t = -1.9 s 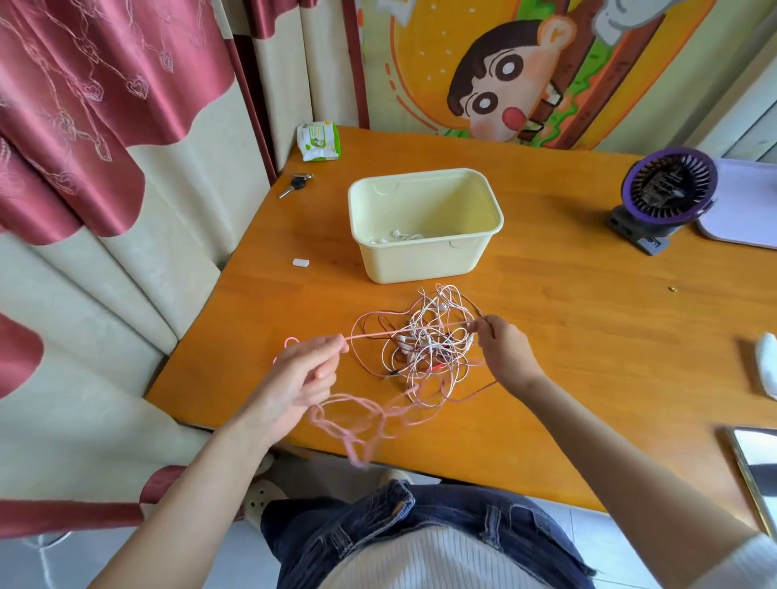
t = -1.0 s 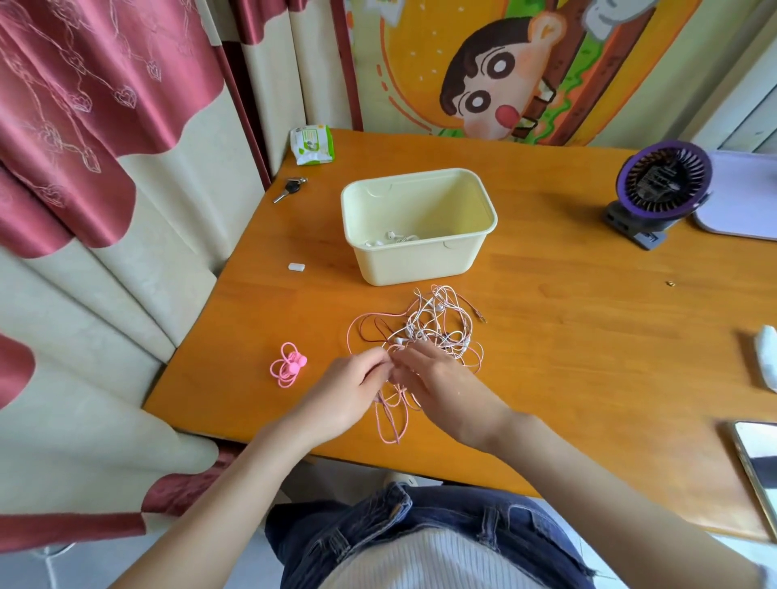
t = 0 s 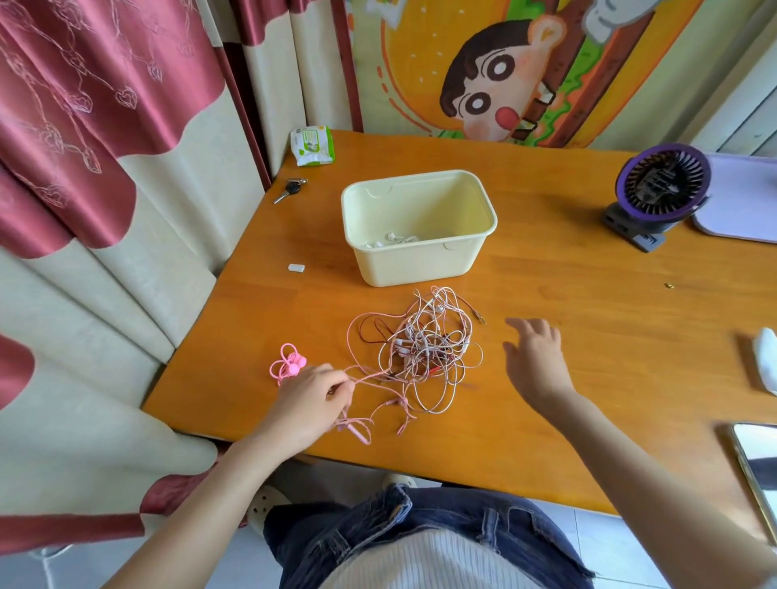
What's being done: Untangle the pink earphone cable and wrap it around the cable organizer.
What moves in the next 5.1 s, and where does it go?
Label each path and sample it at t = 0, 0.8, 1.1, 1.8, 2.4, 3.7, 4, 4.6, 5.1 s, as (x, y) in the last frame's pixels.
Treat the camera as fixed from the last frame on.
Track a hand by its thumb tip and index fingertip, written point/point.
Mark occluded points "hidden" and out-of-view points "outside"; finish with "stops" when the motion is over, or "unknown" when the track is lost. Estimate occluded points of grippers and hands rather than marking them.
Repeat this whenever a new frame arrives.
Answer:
pale pink wired earphones: (364, 404) (378, 397) (365, 405) (381, 408) (377, 395) (352, 405) (356, 388) (361, 397) (361, 392)
left hand: (349, 378)/(346, 404) (354, 387)/(359, 399) (344, 394)/(348, 418) (363, 385)/(371, 395) (338, 388)/(350, 412) (310, 340)/(309, 379) (304, 365)/(316, 384) (303, 372)/(310, 383) (291, 360)/(310, 371)
right hand: (513, 343)/(507, 324) (452, 325)/(445, 334) (483, 331)/(475, 332) (394, 373)/(389, 379) (467, 325)/(452, 344) (363, 410)/(370, 411) (404, 365)/(401, 381) (431, 358)/(422, 378) (448, 350)/(440, 361)

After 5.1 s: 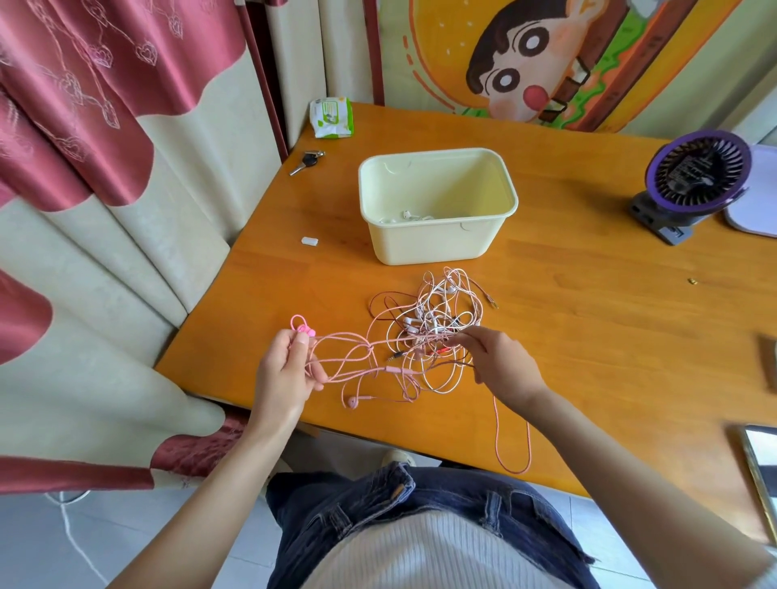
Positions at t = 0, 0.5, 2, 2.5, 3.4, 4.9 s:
pale pink wired earphones: (368, 366) (392, 386) (350, 416) (380, 410) (385, 329) (465, 368)
tangled bunch of white earphones: (438, 316) (438, 316) (438, 316) (437, 318) (459, 306) (417, 325)
left hand: (300, 329)/(319, 342) (369, 325)/(378, 337) (273, 429)/(281, 439) (386, 334)/(385, 331) (365, 261)/(382, 273) (394, 292)/(397, 308)
right hand: (458, 330)/(449, 341) (389, 351)/(384, 359) (390, 421)/(404, 422) (420, 348)/(413, 322) (454, 307)/(450, 315) (574, 275)/(550, 284)

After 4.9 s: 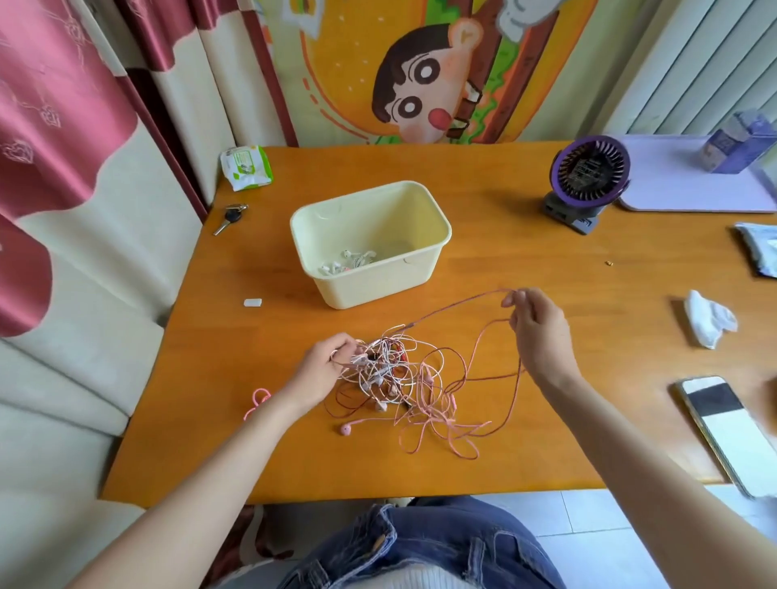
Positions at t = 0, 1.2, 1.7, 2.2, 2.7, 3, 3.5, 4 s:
pale pink wired earphones: (444, 407) (439, 409) (434, 410) (430, 420) (413, 490) (398, 557) outside (330, 505)
left hand: (356, 344)/(363, 359) (325, 347)/(340, 363) (412, 308)/(412, 264) (350, 415)/(361, 432) (400, 541)/(435, 490) (396, 564)/outside (291, 526)/(288, 558) (264, 452)/(261, 469)
right hand: (520, 294)/(501, 309) (479, 262)/(465, 279) (433, 272)/(425, 296) (457, 355)/(450, 333) (401, 554)/(385, 552) (440, 580)/(440, 570) (466, 573)/outside (538, 405)/(522, 423)

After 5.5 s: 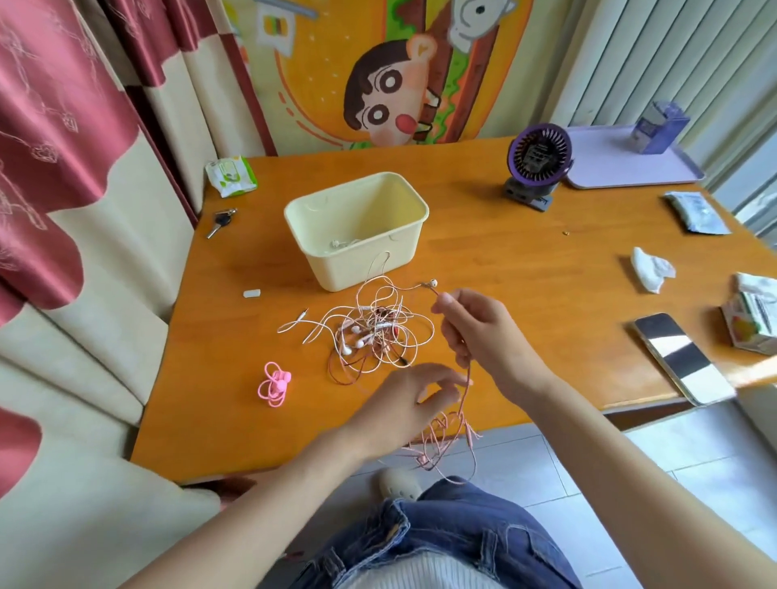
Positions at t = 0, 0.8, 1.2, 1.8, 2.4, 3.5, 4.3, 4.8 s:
pale pink wired earphones: (443, 435) (411, 426) (410, 429) (415, 424) (408, 435) (388, 380) (379, 369) (372, 376)
left hand: (462, 389)/(472, 394) (404, 322)/(410, 329) (424, 347)/(421, 291) (436, 319)/(438, 347) (389, 287)/(405, 321) (381, 291)/(394, 304) (383, 254)/(391, 278) (366, 297)/(372, 325)
right hand: (438, 292)/(433, 315) (411, 375)/(404, 395) (448, 303)/(428, 339) (453, 369)/(440, 331) (397, 331)/(394, 360) (422, 253)/(416, 271) (391, 250)/(392, 274) (508, 185)/(486, 198)

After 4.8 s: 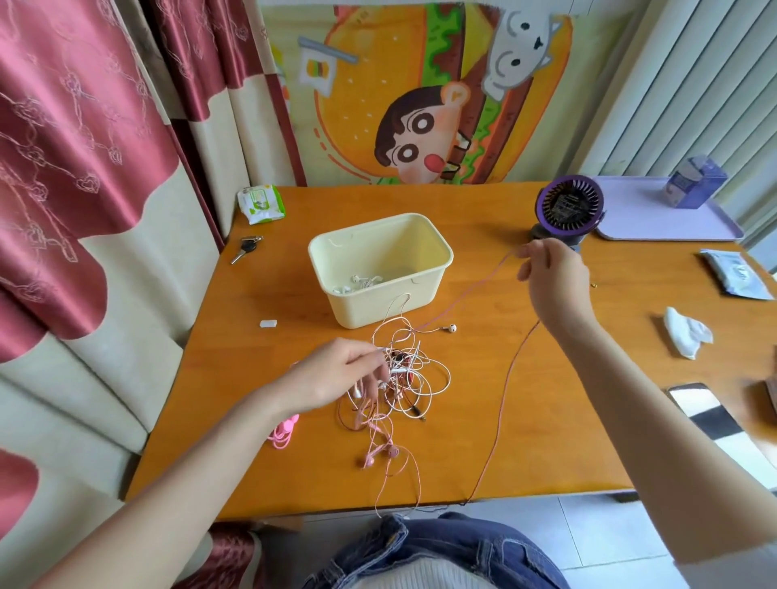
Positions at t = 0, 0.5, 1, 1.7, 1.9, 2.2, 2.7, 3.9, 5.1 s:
pale pink wired earphones: (384, 437) (389, 439) (344, 413) (356, 415) (351, 418) (369, 399) (366, 411) (360, 413) (367, 423)
left hand: (384, 351)/(387, 382) (399, 309)/(404, 334) (374, 324)/(388, 347) (366, 355)/(371, 378) (367, 366)/(374, 386) (399, 340)/(403, 361) (357, 369)/(363, 392) (370, 381)/(374, 392) (374, 339)/(379, 346)
right hand: (539, 246)/(515, 256) (408, 302)/(405, 322) (476, 285)/(464, 290) (471, 270)/(467, 283) (484, 290)/(478, 296) (385, 323)/(374, 321) (453, 268)/(442, 283) (445, 272)/(451, 277) (376, 331)/(379, 340)

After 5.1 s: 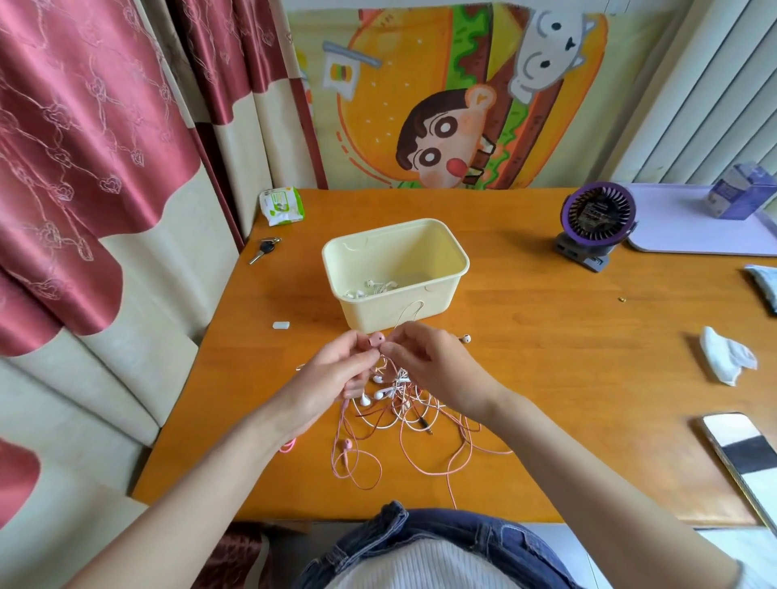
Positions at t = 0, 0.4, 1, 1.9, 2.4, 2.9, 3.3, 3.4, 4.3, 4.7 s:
pale pink wired earphones: (364, 437) (389, 436) (388, 433) (418, 433) (418, 434) (408, 435) stops
left hand: (377, 350)/(381, 357) (381, 353)/(382, 363) (383, 350)/(390, 358) (336, 318)/(343, 330) (369, 348)/(359, 336) (404, 356)/(393, 354) (396, 384)/(391, 380) (409, 374)/(403, 371) (402, 371)/(407, 372) (381, 349)/(387, 350)
right hand: (379, 342)/(381, 351) (394, 333)/(400, 351) (393, 339)/(396, 355) (413, 334)/(416, 361) (404, 340)/(412, 374) (405, 335)/(414, 369) (401, 340)/(411, 380) (404, 335)/(419, 378) (406, 339)/(407, 368) (389, 351)/(391, 360)

